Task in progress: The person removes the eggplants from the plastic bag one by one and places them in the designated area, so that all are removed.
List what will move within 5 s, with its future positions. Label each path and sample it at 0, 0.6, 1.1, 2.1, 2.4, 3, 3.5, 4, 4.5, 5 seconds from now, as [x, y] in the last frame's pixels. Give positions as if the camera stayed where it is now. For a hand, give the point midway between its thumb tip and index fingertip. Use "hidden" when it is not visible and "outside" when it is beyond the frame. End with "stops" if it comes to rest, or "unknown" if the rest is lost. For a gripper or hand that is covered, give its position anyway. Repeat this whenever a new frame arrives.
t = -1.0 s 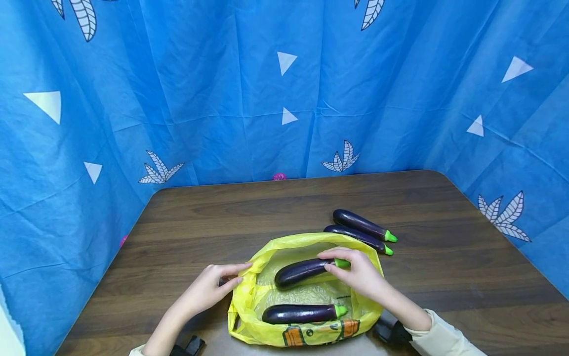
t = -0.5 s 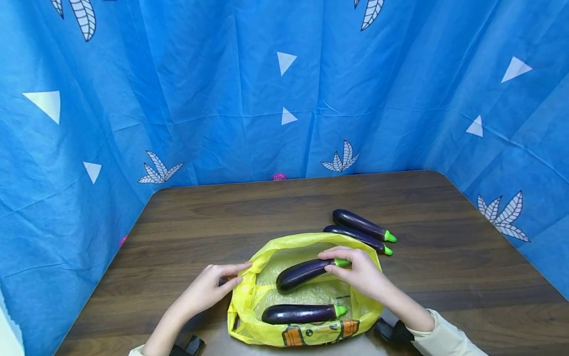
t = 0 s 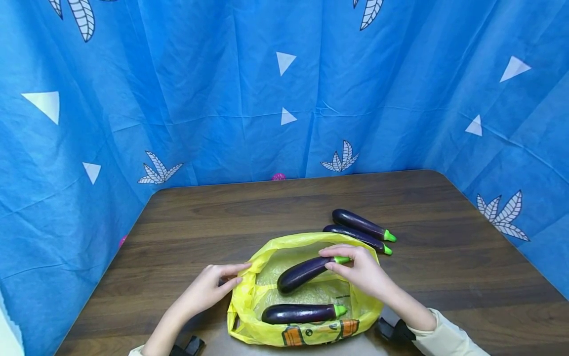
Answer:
purple eggplant with green stem: [309, 269] [311, 263] [315, 254] [331, 230] [335, 227] [340, 221] [354, 212] [364, 205] [369, 205] [372, 205]
right hand: [322, 263] [327, 256] [334, 248] [355, 227] [359, 224] [366, 218] [379, 212] [388, 208] [393, 207] [394, 208]

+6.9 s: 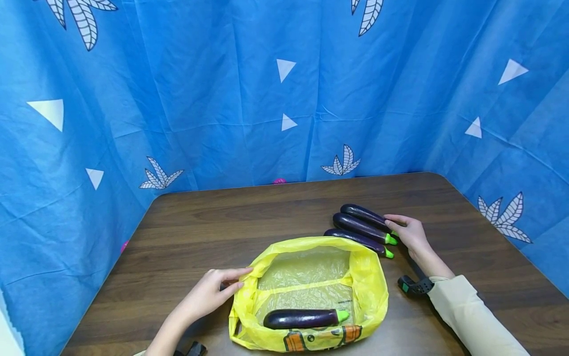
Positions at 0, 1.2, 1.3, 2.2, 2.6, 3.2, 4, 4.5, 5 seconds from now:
right hand: [389, 220] [402, 214] [402, 213] [376, 219] [355, 238] [338, 266] [326, 290] [321, 306] [320, 317]

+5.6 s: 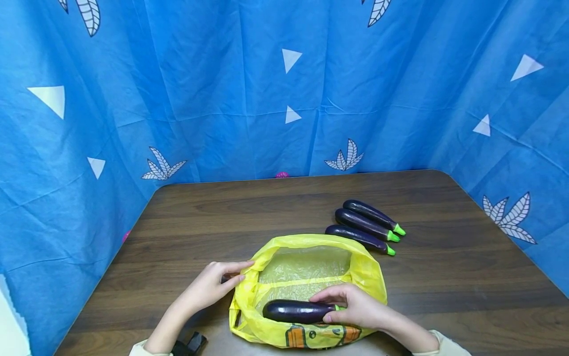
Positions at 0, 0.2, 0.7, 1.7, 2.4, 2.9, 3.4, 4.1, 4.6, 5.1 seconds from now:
purple eggplant with green stem: [305, 311] [305, 309] [306, 306] [308, 298] [310, 295] [312, 294] [312, 293] [314, 285] [317, 279] [322, 269]
right hand: [316, 315] [316, 312] [317, 309] [318, 299] [321, 294] [322, 291] [324, 287] [329, 279] [333, 273] [339, 265]

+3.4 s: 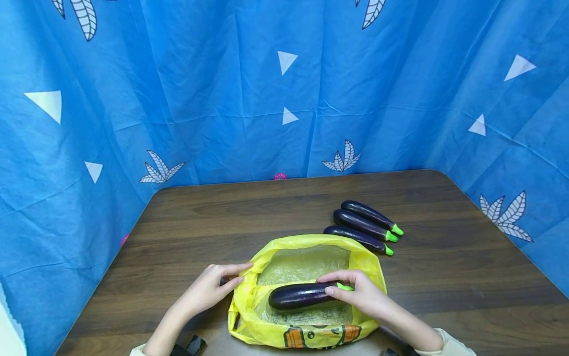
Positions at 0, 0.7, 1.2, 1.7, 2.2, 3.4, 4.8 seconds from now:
purple eggplant with green stem: [310, 294] [312, 285] [315, 279] [320, 269] [325, 262] [333, 245] [357, 222]
right hand: [322, 288] [328, 279] [331, 274] [337, 266] [342, 260] [355, 243] [382, 222]

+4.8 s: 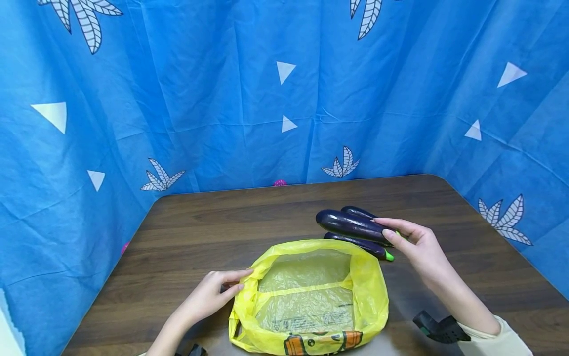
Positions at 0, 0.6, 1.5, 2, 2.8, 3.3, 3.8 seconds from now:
purple eggplant with green stem: [357, 226] [371, 211] [380, 204] [380, 204] [377, 208] stops
right hand: [382, 226] [393, 213] [397, 205] [398, 206] [394, 208] stops

